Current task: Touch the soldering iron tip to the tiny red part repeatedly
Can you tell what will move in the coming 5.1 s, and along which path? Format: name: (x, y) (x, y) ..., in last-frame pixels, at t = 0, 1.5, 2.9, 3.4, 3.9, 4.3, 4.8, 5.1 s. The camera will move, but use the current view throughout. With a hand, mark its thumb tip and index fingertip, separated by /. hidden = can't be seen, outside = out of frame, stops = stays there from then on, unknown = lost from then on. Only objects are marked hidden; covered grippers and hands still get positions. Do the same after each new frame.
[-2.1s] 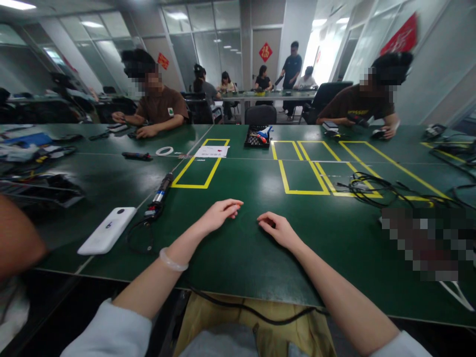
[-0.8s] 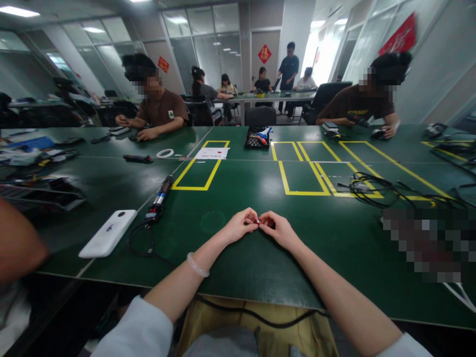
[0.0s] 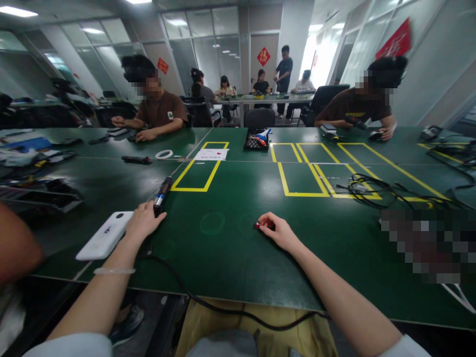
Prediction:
black corded soldering iron tool: (159, 200) (254, 207) (197, 200) (161, 201) (163, 198) (161, 202) stops
tiny red part: (257, 225) (258, 222) hidden hidden (163, 206) (202, 214) (260, 225) (259, 224)
left hand: (165, 212)/(154, 204) (257, 231)/(253, 212) (198, 217)/(193, 202) (163, 214)/(154, 203) (171, 208)/(166, 208) (251, 219)/(256, 213) (262, 222)/(261, 223) (261, 225)/(258, 223)

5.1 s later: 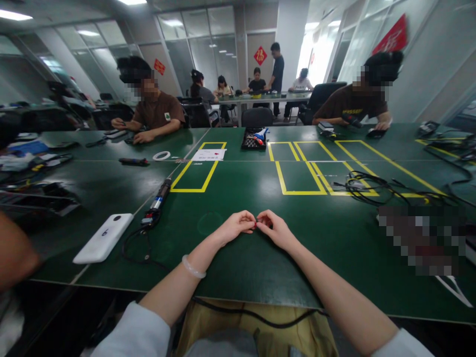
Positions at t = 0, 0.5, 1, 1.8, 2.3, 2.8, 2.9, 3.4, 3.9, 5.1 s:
black corded soldering iron tool: (157, 203) (157, 203) (168, 202) (183, 200) (242, 205) (252, 207) (252, 207) (253, 206) (232, 204) (145, 205)
tiny red part: (256, 223) (254, 225) (255, 225) (254, 227) (255, 225) (256, 225) (257, 225) (252, 225) (224, 225) (172, 206)
left hand: (257, 224)/(255, 222) (238, 222)/(240, 218) unknown

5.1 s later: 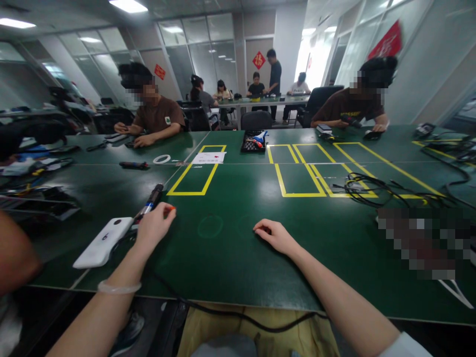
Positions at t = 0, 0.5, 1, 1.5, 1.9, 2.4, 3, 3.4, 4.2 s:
black corded soldering iron tool: (149, 206) (149, 206) (149, 206) (149, 206) (148, 207) (147, 209) (188, 206) (243, 208) (254, 207)
tiny red part: (173, 209) (253, 233) (255, 227) stops
left hand: (176, 211)/(173, 211) (259, 226)/(260, 216) (257, 228)/(254, 226) (236, 217)/(236, 213) (159, 218)/(146, 210) (150, 227)/(144, 215) (193, 226)/(187, 212) (246, 230)/(244, 213) (258, 229)/(252, 210)

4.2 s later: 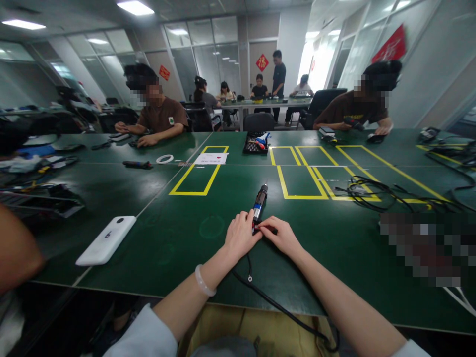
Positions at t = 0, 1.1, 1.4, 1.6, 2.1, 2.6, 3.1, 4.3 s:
black corded soldering iron tool: (257, 208) (159, 208) (155, 206) stops
tiny red part: (257, 227) (174, 223) (157, 222) (181, 221) (240, 219) (257, 228) stops
left hand: (260, 231)/(255, 212) (162, 220)/(154, 210) (158, 221)/(147, 212) (156, 219)/(149, 220) (241, 217)/(244, 216) (258, 223)/(257, 227) (260, 232)/(257, 229) (160, 224)/(151, 214)

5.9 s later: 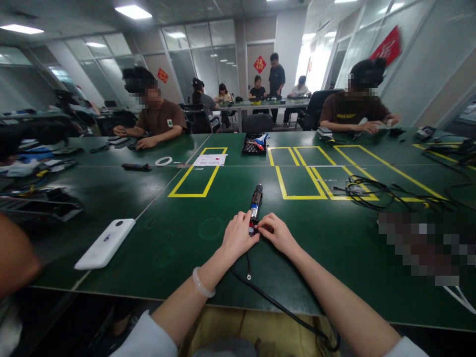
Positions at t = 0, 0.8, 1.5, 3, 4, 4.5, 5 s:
black corded soldering iron tool: (254, 208) (222, 208) (152, 209) (151, 207) (151, 207) (151, 207) (147, 210)
tiny red part: (255, 227) (215, 229) hidden (257, 227) stops
left hand: (257, 233)/(253, 214) (222, 227)/(217, 210) (154, 222)/(145, 213) (257, 224)/(257, 226) (257, 232)/(256, 226) (178, 215)/(165, 203) (155, 224)/(146, 215)

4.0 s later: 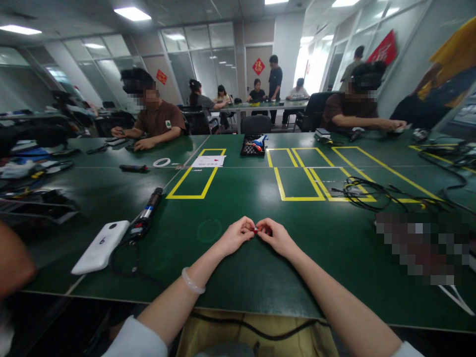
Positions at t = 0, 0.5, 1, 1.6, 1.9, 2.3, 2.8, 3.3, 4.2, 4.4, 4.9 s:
black corded soldering iron tool: (147, 212) (147, 212) (144, 212) (183, 211) (228, 210) (249, 211) (251, 211) (238, 211) (150, 213) stops
tiny red part: (256, 231) (253, 232) (253, 232) (252, 232) (254, 230) (256, 228) (253, 230) (237, 230) (166, 228) (152, 227) (193, 216)
left hand: (256, 234)/(255, 228) (175, 217)/(163, 205) (152, 227)/(143, 218) (194, 229)/(187, 215) (234, 232)/(230, 212) (253, 236)/(250, 215) (255, 234)/(250, 214) (242, 231)/(237, 212) (154, 226)/(145, 216) (154, 227)/(144, 220) (194, 219)/(193, 218)

